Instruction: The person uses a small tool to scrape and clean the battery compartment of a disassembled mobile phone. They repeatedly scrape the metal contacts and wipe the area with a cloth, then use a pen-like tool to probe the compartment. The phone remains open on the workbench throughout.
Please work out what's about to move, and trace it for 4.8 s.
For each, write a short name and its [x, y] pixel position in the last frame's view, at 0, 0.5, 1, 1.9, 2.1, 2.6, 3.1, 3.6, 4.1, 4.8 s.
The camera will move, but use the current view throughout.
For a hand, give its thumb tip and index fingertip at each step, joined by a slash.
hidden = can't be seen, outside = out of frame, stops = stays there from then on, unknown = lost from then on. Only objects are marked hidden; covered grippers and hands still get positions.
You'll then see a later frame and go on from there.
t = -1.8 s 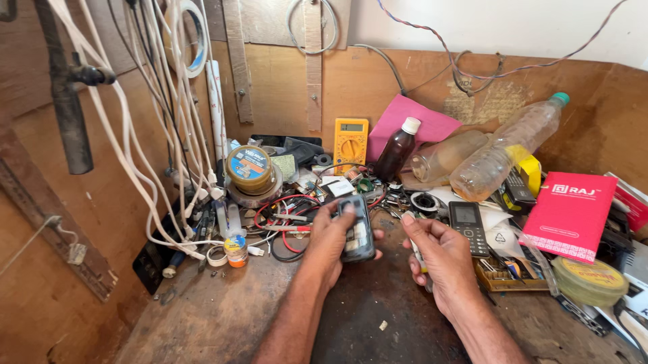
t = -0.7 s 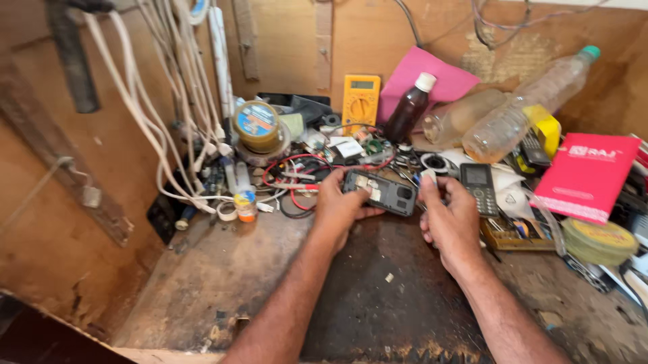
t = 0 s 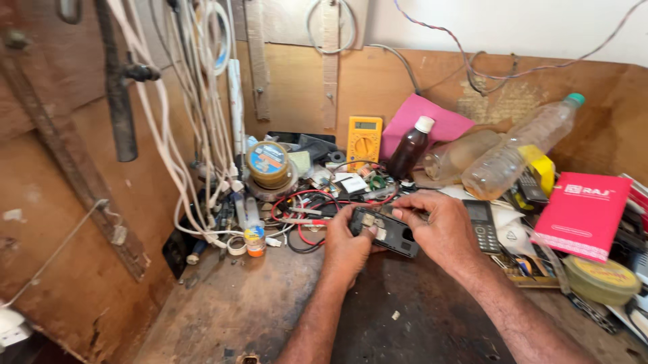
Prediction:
thin metal pry tool: [413, 212] [404, 210] [402, 213] [398, 217] [401, 214] [415, 219] [398, 213] [393, 212] [388, 212] [409, 214]
right hand: [398, 214]/[399, 204] [390, 215]/[388, 204] [391, 221]/[384, 207] [390, 212]/[388, 208] [399, 215]/[397, 205] [405, 221]/[406, 211] [386, 213]/[385, 203] [388, 210]/[382, 205] [385, 210]/[383, 198] [394, 215]/[392, 203]

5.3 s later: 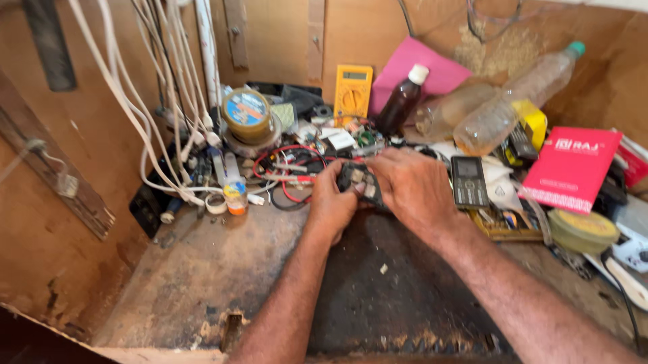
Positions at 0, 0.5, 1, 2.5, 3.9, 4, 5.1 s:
dark grey phone with open back: [362, 185] [375, 191] [375, 193] [376, 180] [365, 171] [362, 172] [362, 177]
thin metal pry tool: [388, 169] [381, 171] [383, 173] [421, 186] [408, 174] [408, 174] [394, 198]
left hand: [365, 184]/[364, 168] [365, 188]/[362, 169] [364, 187]/[364, 167] [391, 195]/[372, 179] [367, 170]/[357, 150] [366, 175]/[342, 150] [362, 169]/[345, 141]
right hand: [377, 172]/[370, 164] [372, 169]/[371, 161] [371, 167]/[369, 165] [396, 165]/[392, 183] [416, 167]/[393, 182] [418, 168]/[395, 189] [388, 195]/[385, 192]

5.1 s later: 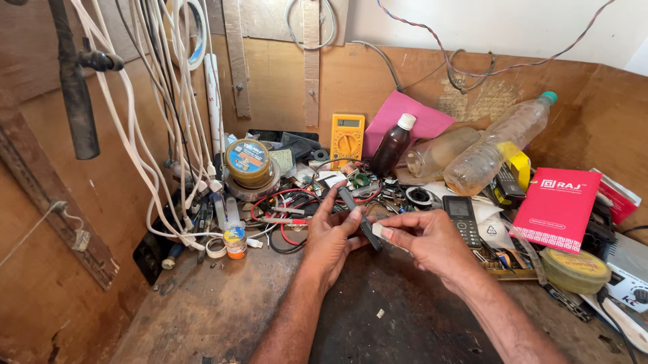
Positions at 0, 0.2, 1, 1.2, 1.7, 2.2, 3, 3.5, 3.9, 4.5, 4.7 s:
dark grey phone with open back: [359, 217] [360, 218] [361, 220] [363, 218] [367, 215] [368, 216] [359, 215] [365, 225] [370, 230] stops
thin metal pry tool: [391, 238] [390, 237] [389, 238] [388, 234] [395, 231] [399, 230] [397, 237] [412, 209] [413, 202] [410, 204] [405, 203]
left hand: [359, 211]/[343, 183] [359, 212]/[343, 183] [361, 211]/[345, 183] [363, 210]/[342, 184] [381, 218]/[343, 182] [382, 219]/[340, 183] [366, 212]/[352, 187] [352, 208]/[367, 194] [363, 198]/[385, 212] stops
right hand: [386, 234]/[382, 231] [381, 232]/[377, 225] [380, 234]/[377, 227] [387, 237]/[384, 223] [396, 235]/[390, 219] [394, 231]/[393, 216] [392, 231]/[390, 223] [410, 204]/[409, 198] [407, 201]/[407, 192] [404, 202]/[404, 192] [406, 206]/[403, 194]

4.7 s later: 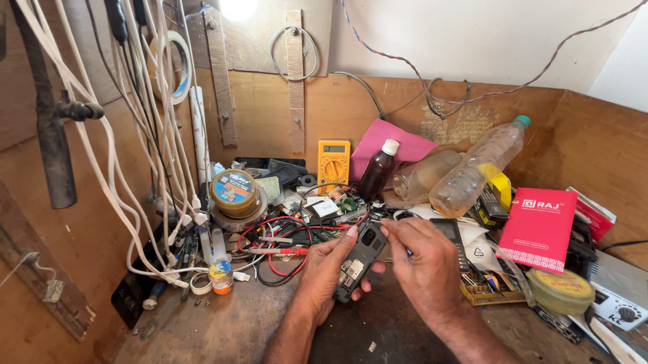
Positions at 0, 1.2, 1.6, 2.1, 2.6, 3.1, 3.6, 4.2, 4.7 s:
dark grey phone with open back: [358, 261] [359, 266] [360, 252] [357, 243] [352, 240] [350, 241] [347, 240] [348, 244] [350, 245]
thin metal pry tool: [391, 231] [396, 231] [401, 251] [382, 250] [374, 249] [355, 236] [359, 227] [388, 265] [386, 272]
left hand: [352, 228]/[376, 240] [357, 234]/[377, 247] [379, 249]/[367, 224] [375, 259]/[353, 209] [368, 254]/[351, 210] [365, 254]/[346, 209] [357, 235]/[338, 214] [349, 229]/[329, 213] [350, 232]/[331, 210]
right hand: [392, 233]/[388, 221] [390, 227]/[389, 226] [393, 231]/[389, 231] [366, 231]/[364, 230] [355, 230]/[356, 235] [344, 230]/[344, 226] [355, 219]/[357, 212] [383, 255]/[380, 251] [377, 260]/[371, 256]

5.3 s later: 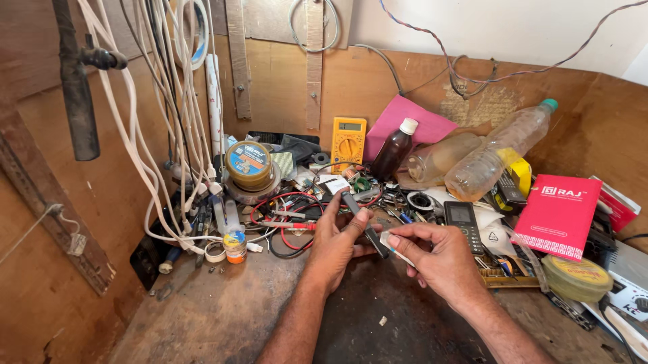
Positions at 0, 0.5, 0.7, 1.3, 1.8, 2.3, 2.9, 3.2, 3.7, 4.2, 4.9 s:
thin metal pry tool: [398, 251] [402, 256] [389, 247] [396, 236] [400, 237] [402, 243] [403, 239] [399, 236] [393, 241] [392, 239] [386, 246]
left hand: [365, 212]/[350, 189] [366, 213]/[349, 191] [369, 212]/[349, 190] [383, 226]/[339, 189] [377, 224]/[338, 196] [364, 216]/[350, 195] [346, 208]/[352, 201] [354, 216]/[351, 200] [356, 222]/[336, 185] [358, 223]/[336, 184] [380, 225]/[342, 184]
right hand: [391, 241]/[386, 235] [388, 242]/[380, 240] [386, 242]/[385, 234] [397, 245]/[393, 227] [401, 236]/[399, 232] [400, 237]/[397, 229] [401, 238]/[401, 228] [398, 238]/[398, 227] [390, 241]/[393, 229] [388, 236]/[387, 224] [381, 248]/[379, 240]

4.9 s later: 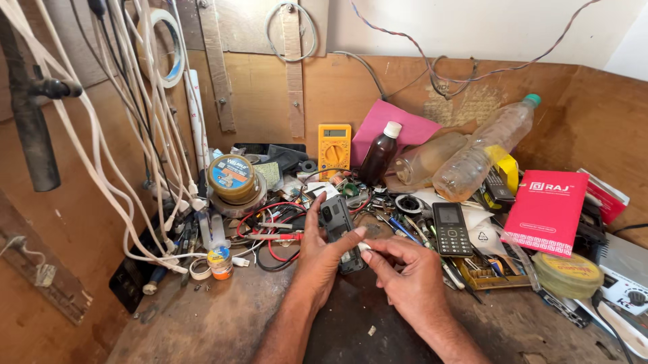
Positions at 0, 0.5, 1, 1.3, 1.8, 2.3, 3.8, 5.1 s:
thin metal pry tool: [371, 253] [383, 250] [379, 255] [387, 254] [396, 256] [394, 258] [387, 206] [383, 210]
left hand: [362, 233]/[324, 193] [346, 223]/[338, 205] [347, 224]/[341, 208] [354, 229]/[336, 204] [360, 236]/[324, 206] [358, 239]/[323, 203] [361, 253]/[342, 191] [361, 259]/[349, 195]
right hand: [366, 256]/[364, 247] [364, 250]/[361, 241] [361, 252]/[361, 240] [369, 249]/[367, 237] [373, 251]/[377, 227] [374, 252]/[377, 230] [383, 210]/[384, 197] [375, 206]/[373, 199]

